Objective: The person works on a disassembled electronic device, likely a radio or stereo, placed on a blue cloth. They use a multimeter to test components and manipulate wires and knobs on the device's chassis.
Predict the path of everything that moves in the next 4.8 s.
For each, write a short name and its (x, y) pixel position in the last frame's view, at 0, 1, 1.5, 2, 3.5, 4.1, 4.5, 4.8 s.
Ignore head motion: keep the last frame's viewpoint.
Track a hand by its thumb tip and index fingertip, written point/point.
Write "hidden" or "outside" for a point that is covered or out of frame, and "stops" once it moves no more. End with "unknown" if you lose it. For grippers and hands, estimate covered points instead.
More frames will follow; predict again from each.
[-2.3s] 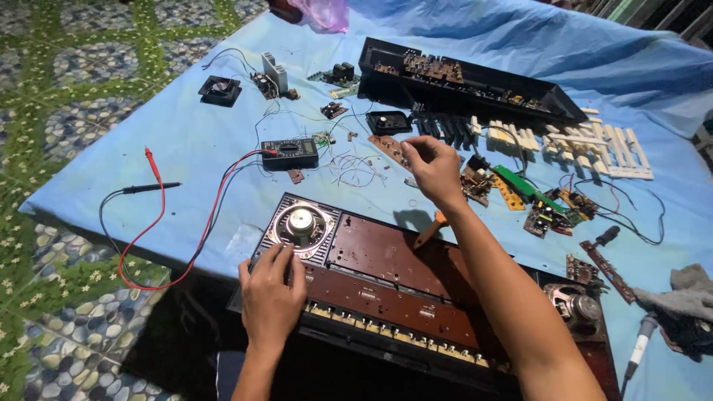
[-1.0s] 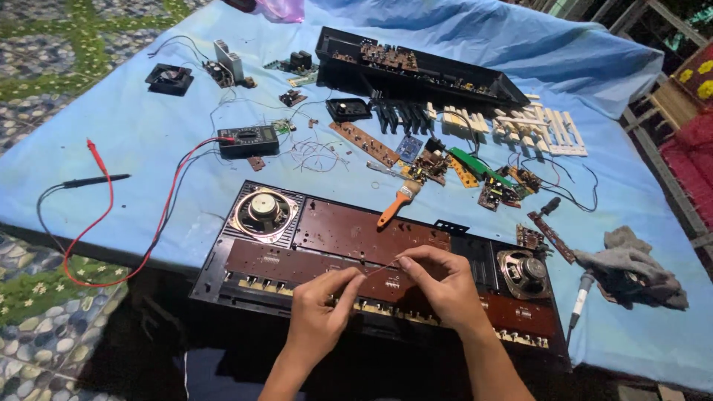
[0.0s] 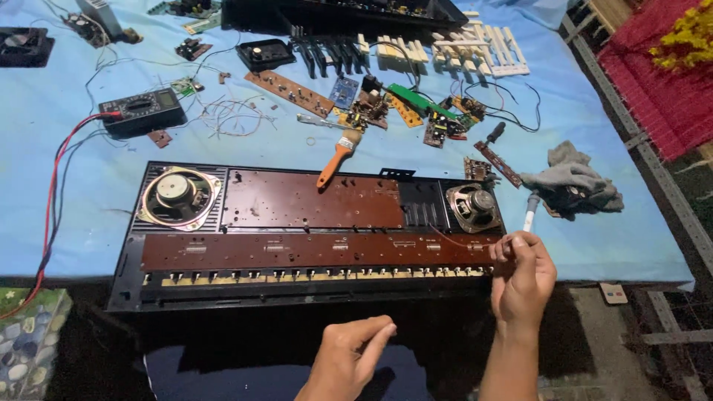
thin red wire: (459, 244) (442, 310) (393, 285) (366, 245) (374, 235) (373, 214) (378, 226) (381, 216)
left hand: (387, 332)/(392, 326) (432, 330)/(437, 322) (402, 310)/(401, 297) (347, 286)/(343, 268) (377, 277)/(362, 241) stops
right hand: (515, 242)/(512, 240) (453, 305)/(449, 288) (396, 324)/(393, 303) (384, 246)/(381, 236) (385, 229)/(385, 224) (380, 212)/(378, 193) (379, 216)/(371, 199) (382, 198)/(375, 185)

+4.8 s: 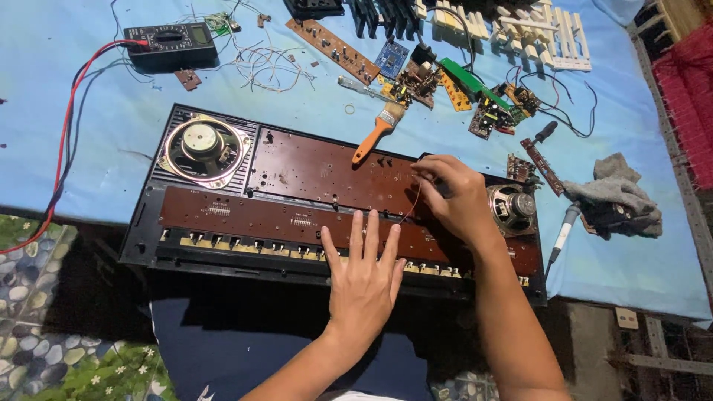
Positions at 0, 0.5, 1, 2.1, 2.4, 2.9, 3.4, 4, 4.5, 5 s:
right hand: (420, 181)/(416, 164) (422, 161)/(424, 142) (436, 150)/(435, 140) (408, 183)/(408, 170) (410, 190)/(402, 174) (403, 191)/(399, 182) (408, 197)/(407, 188) (401, 196)/(400, 188) stops

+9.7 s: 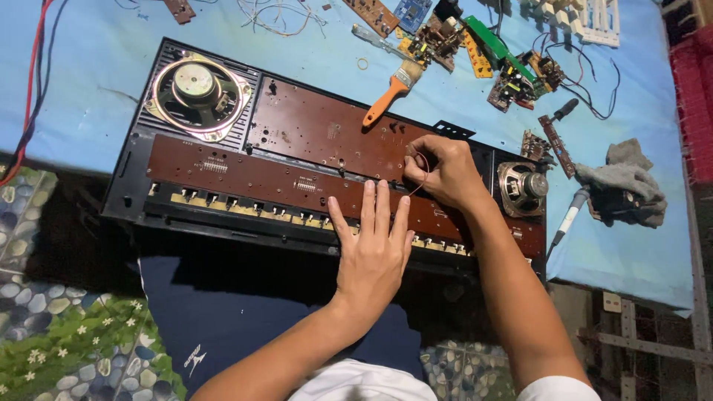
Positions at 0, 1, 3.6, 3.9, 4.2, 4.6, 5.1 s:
thin red wire: (427, 168) (424, 168) (412, 186) stops
left hand: (411, 229)/(406, 197) (411, 237)/(407, 199) (206, 273)/(196, 275) (211, 272)/(201, 271) (216, 268)/(204, 271) (228, 267)/(223, 260) (232, 266)/(227, 254)
right hand: (406, 162)/(412, 160) (413, 164)/(413, 152) (267, 313)/(270, 296) (326, 280)/(298, 257) (298, 23)/(288, 4) (247, 22)/(260, 3) (249, 22)/(258, 15)

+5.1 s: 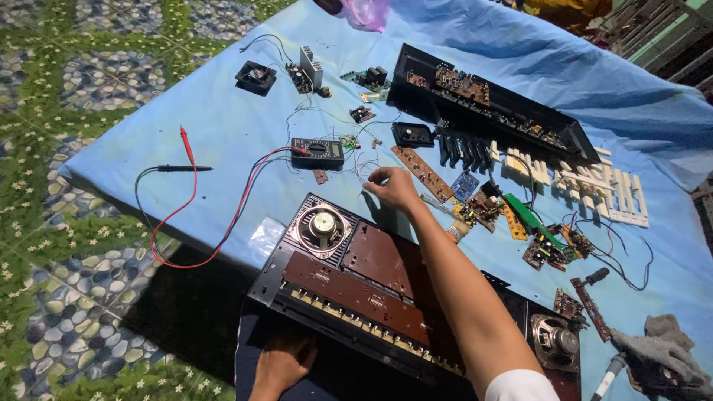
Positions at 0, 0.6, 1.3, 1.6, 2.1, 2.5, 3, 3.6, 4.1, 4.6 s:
thin yellow wire: hidden (371, 190) (400, 213) (428, 255) (443, 376) (473, 380) (495, 380) (443, 357) (437, 369) (442, 362)
left hand: (311, 354)/(308, 343) (311, 353)/(309, 343) (303, 357)/(297, 354) (351, 364)/(350, 355) (431, 387)/(426, 383) (442, 392)/(438, 391) (419, 375)/(422, 373) (428, 361)/(434, 348) (430, 378)/(433, 374) (427, 366)/(431, 372)
right hand: (368, 187)/(372, 182) (383, 186)/(385, 182) (423, 194)/(418, 195) (469, 240)/(463, 234) (457, 361)/(452, 355) (510, 369)/(504, 363) (525, 372)/(523, 362) (450, 363)/(448, 352) (449, 369)/(448, 359) (458, 364)/(454, 355)

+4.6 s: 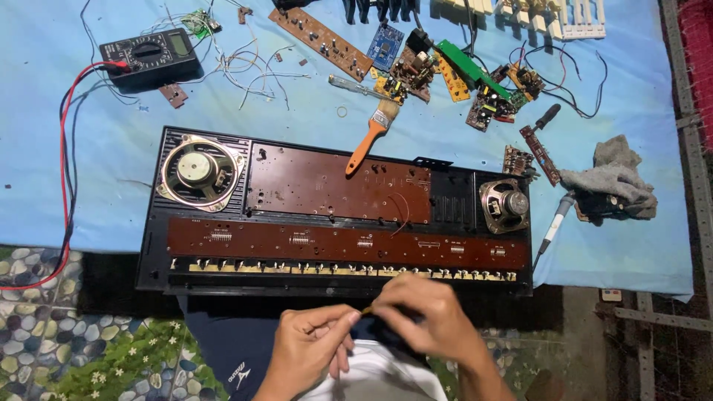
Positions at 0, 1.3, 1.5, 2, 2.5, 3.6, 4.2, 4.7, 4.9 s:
thin yellow wire: (367, 311) (386, 238) (385, 238) hidden hidden (413, 237) (399, 208) stops
left hand: (351, 320)/(358, 320) (347, 273)/(341, 243) (345, 273)/(340, 244) (379, 271)/(374, 234) (379, 269)/(375, 231) (380, 260)/(382, 235) (378, 259)/(376, 229) stops
right hand: (385, 309)/(378, 303) (393, 249)/(395, 237) (392, 248)/(393, 237) (388, 246)/(387, 236) (391, 241)/(391, 233) (445, 231)/(437, 228) (400, 180)/(390, 167) (390, 181)/(387, 169) (391, 180)/(387, 168)

